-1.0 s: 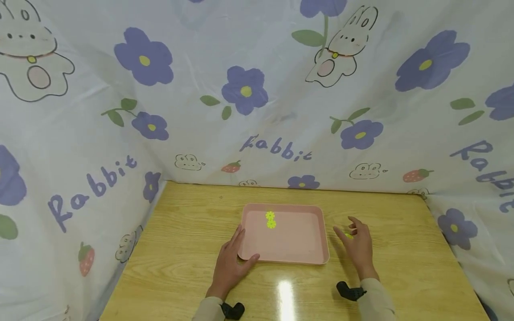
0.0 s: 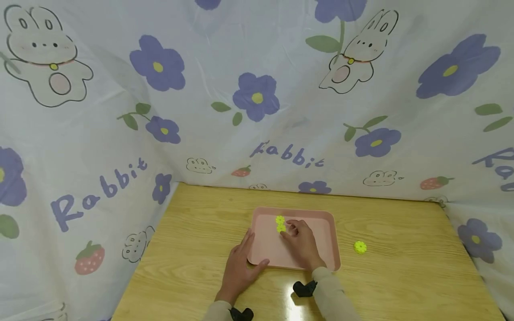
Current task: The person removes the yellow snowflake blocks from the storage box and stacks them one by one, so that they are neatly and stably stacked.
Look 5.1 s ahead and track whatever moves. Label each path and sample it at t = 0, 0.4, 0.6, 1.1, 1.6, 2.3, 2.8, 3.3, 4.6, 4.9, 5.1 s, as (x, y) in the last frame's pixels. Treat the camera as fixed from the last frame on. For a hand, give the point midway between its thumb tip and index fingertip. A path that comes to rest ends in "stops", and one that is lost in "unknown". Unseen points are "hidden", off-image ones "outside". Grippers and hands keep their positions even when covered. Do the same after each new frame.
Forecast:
yellow snowflake block: (281, 228) (281, 229) (281, 229) (282, 230) (286, 234) (301, 238) (318, 237) (343, 240) (362, 245) stops
right hand: (276, 226) (273, 226) (273, 227) (273, 228) (277, 233) (292, 236) (307, 236) (332, 237) (352, 242) stops

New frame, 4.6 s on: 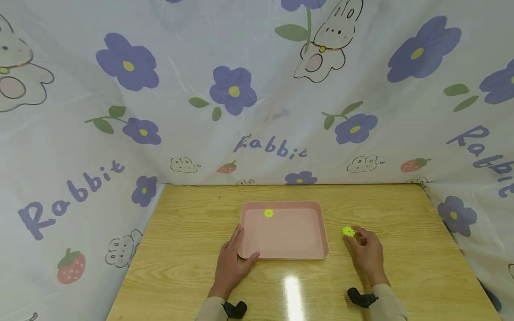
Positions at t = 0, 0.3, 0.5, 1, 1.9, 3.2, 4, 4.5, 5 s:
right hand: (339, 230) (339, 230) (339, 230) (338, 229) (336, 229) (340, 224) (281, 212) (262, 213) (260, 215)

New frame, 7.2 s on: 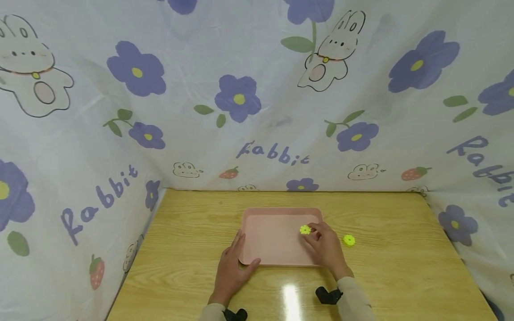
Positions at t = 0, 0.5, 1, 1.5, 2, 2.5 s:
yellow snowflake block: (305, 230) (326, 232) (356, 234) (353, 238) stops
right hand: (296, 230) (317, 231) (345, 234) (345, 237) stops

